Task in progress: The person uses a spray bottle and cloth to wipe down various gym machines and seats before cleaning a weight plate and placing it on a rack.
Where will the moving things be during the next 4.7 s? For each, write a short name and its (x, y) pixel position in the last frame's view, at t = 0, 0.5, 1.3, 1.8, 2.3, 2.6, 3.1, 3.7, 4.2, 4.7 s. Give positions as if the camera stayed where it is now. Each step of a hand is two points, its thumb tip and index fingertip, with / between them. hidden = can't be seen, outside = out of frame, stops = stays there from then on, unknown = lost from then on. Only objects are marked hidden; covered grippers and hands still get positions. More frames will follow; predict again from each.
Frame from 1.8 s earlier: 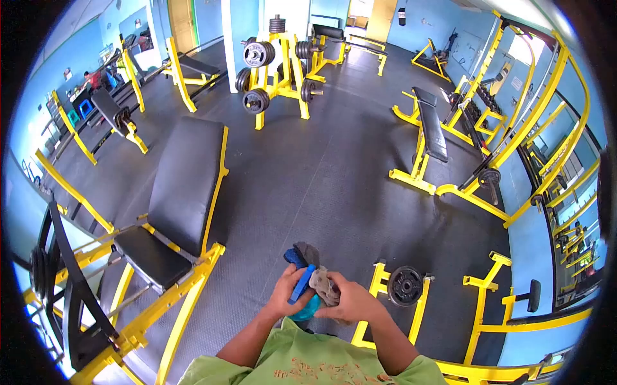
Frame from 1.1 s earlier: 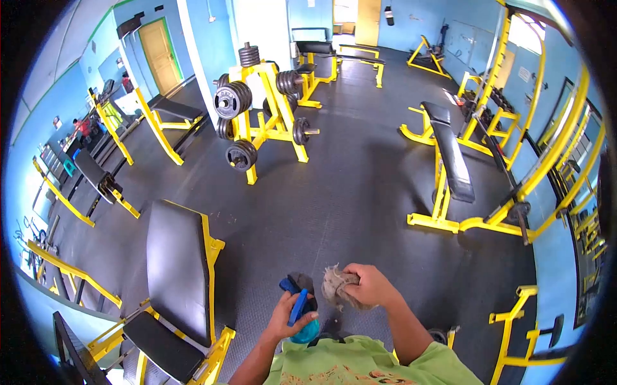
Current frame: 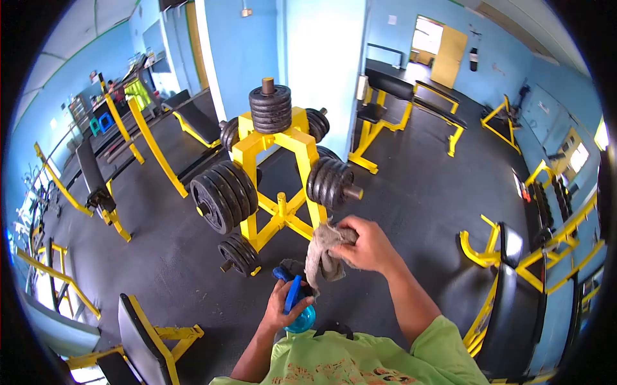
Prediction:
teal spray bottle with blue trigger: (298, 309) (287, 197) (286, 171) (288, 205) (312, 336) outside hidden hidden hidden hidden
beige rag: (326, 252) (294, 145) (294, 149) (289, 154) (289, 154) (289, 154) hidden hidden hidden hidden
blue and dark grey cloth: (289, 271) (274, 172) (274, 155) (269, 184) (276, 319) outside hidden hidden hidden hidden
left hand: (313, 301)/(303, 285) (298, 188)/(288, 181) (295, 164)/(286, 160) (297, 196)/(284, 189) (316, 320)/(295, 316) outside unknown
right hand: (332, 247)/(340, 228) (298, 128)/(300, 117) (295, 139)/(299, 128) (292, 180)/(290, 175) (285, 305)/(279, 312) outside unknown

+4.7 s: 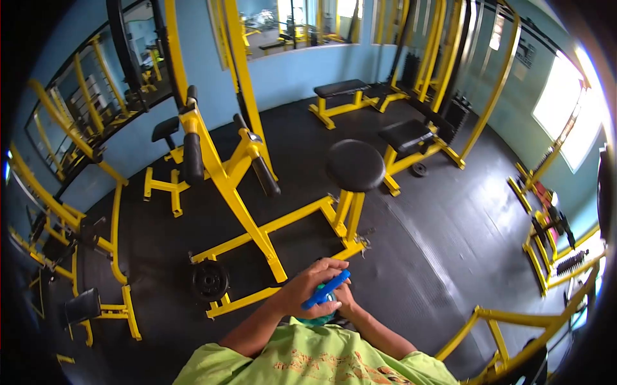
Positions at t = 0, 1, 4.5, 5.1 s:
teal spray bottle with blue trigger: (321, 301) (259, 222) (235, 114) (228, 130)
blue and dark grey cloth: (286, 305) (254, 163) (209, 135) (198, 86)
left hand: (337, 307)/(345, 283) (274, 220)/(253, 187) (236, 109)/(224, 119) (230, 125)/(216, 128)
right hand: (321, 286)/(318, 280) (240, 143)/(243, 129) (216, 130)/(209, 130) (213, 97)/(198, 86)

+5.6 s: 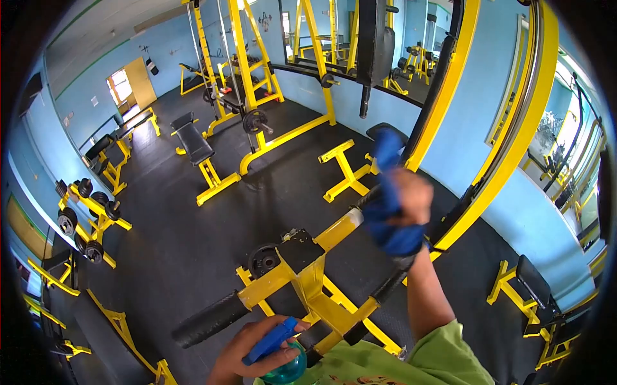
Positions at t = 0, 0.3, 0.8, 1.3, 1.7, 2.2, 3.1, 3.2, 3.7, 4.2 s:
teal spray bottle with blue trigger: (280, 356) (297, 352) (306, 353) (385, 328) (389, 285) (352, 278) (372, 343) (332, 378) outside (236, 383)
blue and dark grey cloth: (390, 202) (374, 199) (434, 214) (404, 271) (339, 310) (316, 300) (328, 337) (327, 336) (316, 372) (293, 351)
left hand: (297, 354)/(297, 324) (313, 351)/(314, 321) (312, 355)/(310, 326) (390, 326)/(378, 296) (405, 259)/(398, 233) (400, 251)/(392, 221) (379, 342)/(390, 289) (336, 376)/(349, 328) outside (248, 381)/(250, 366)
right hand: (386, 200)/(384, 181) (386, 200)/(383, 178) (440, 210)/(440, 202) (414, 269)/(401, 259) (340, 317)/(340, 302) (317, 305)/(314, 306) (331, 335)/(330, 340) (329, 338)/(330, 340) (309, 376)/(310, 367) (295, 358)/(307, 348)

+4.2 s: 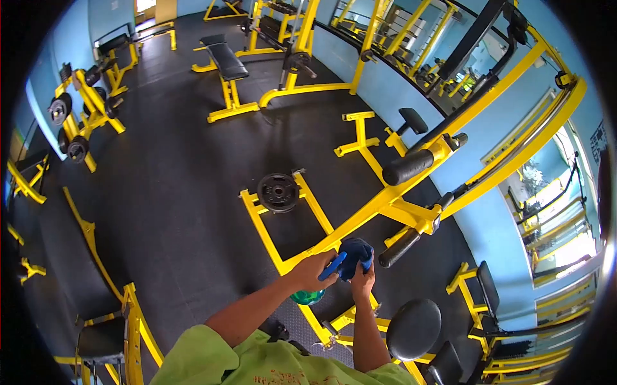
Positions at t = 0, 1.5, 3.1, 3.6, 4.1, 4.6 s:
teal spray bottle with blue trigger: (314, 285) (293, 268) (286, 269) (286, 270) (293, 261) (289, 261)
blue and dark grey cloth: (355, 256) (336, 246) (328, 236) (311, 255) (343, 219) (332, 237)
left hand: (338, 277)/(335, 261) (301, 267)/(302, 259) (297, 275)/(301, 264) (296, 277)/(300, 264) (304, 268)/(306, 256) (301, 266)/(302, 254)
right hand: (359, 262)/(367, 254) (333, 240)/(342, 241) (323, 241)/(328, 235) (308, 261)/(309, 249) (342, 220)/(345, 216) (322, 237)/(327, 234)

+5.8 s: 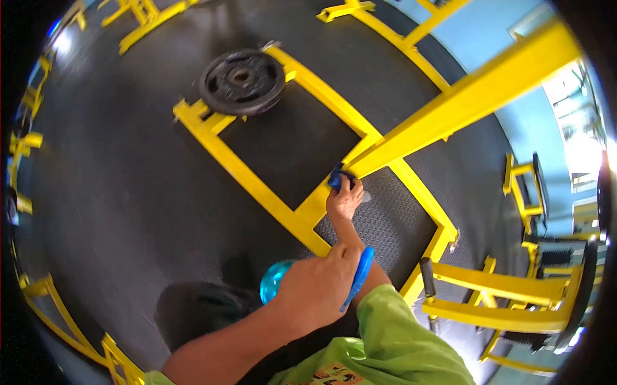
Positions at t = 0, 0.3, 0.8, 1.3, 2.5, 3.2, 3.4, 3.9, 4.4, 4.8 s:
teal spray bottle with blue trigger: (304, 282) (315, 291) (361, 313) (380, 313) (477, 298) (484, 325) (493, 324) (479, 309) (457, 313) (404, 295)
blue and dark grey cloth: (341, 180) (324, 208) (451, 280) (427, 294) (445, 291) (470, 293) (516, 309) (539, 307) (558, 290) (449, 320)
yellow swinging bar with black foot pegs: (492, 316) (492, 316) (492, 316) (492, 316) (521, 260) (521, 293) (529, 298) (522, 278) (503, 288) (490, 309)
left hand: (346, 293)/(347, 261) (342, 299)/(344, 267) (376, 306)/(385, 278) (394, 311)/(404, 287) (480, 301)/(489, 294) (489, 330)/(494, 314) (497, 323)/(504, 310) (485, 314)/(503, 287) (461, 324)/(480, 319) (412, 306)/(426, 301)
right hand: (335, 191)/(343, 177) (330, 195)/(334, 195) (430, 292)/(447, 283) (410, 306)/(427, 294) (436, 299)/(440, 297) (454, 291)/(466, 292) (506, 308)/(518, 311) (523, 304)/(545, 297) (538, 301)/(552, 289) (434, 312)/(450, 309)

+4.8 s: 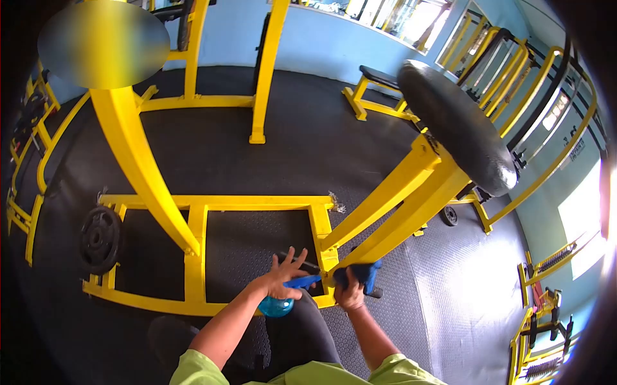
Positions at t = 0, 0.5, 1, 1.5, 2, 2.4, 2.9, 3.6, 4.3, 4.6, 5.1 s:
teal spray bottle with blue trigger: (282, 298) (287, 306) (296, 305) (297, 307) (301, 308) (298, 305) (297, 309) (254, 310) (356, 301) (538, 162) (506, 191)
blue and dark grey cloth: (360, 275) (460, 206) (432, 235) (451, 222) (418, 226) (400, 232) (396, 287) (508, 178) (500, 131) (508, 160) (498, 151)
yellow swinging bar with black foot pegs: (397, 226) (397, 246) (417, 238) (409, 247) (418, 239) (426, 235) (420, 234) (421, 237) hidden hidden hidden
left hand: (297, 300)/(313, 284) (307, 312)/(318, 295) (319, 319)/(338, 292) (319, 320)/(341, 298) (323, 320)/(344, 296) (322, 315)/(340, 295) (319, 313)/(333, 293) (266, 302)/(277, 266) (363, 305)/(351, 246) (536, 160)/(512, 145) (504, 180)/(471, 140)
right hand: (339, 282)/(346, 269) (421, 231)/(432, 212) (401, 245)/(412, 230) (409, 238)/(416, 221) (405, 243)/(405, 229) (381, 255)/(388, 253) (419, 287)/(422, 278) (507, 150)/(504, 132) (491, 147)/(501, 133) (509, 154)/(507, 153) (496, 137)/(494, 150)

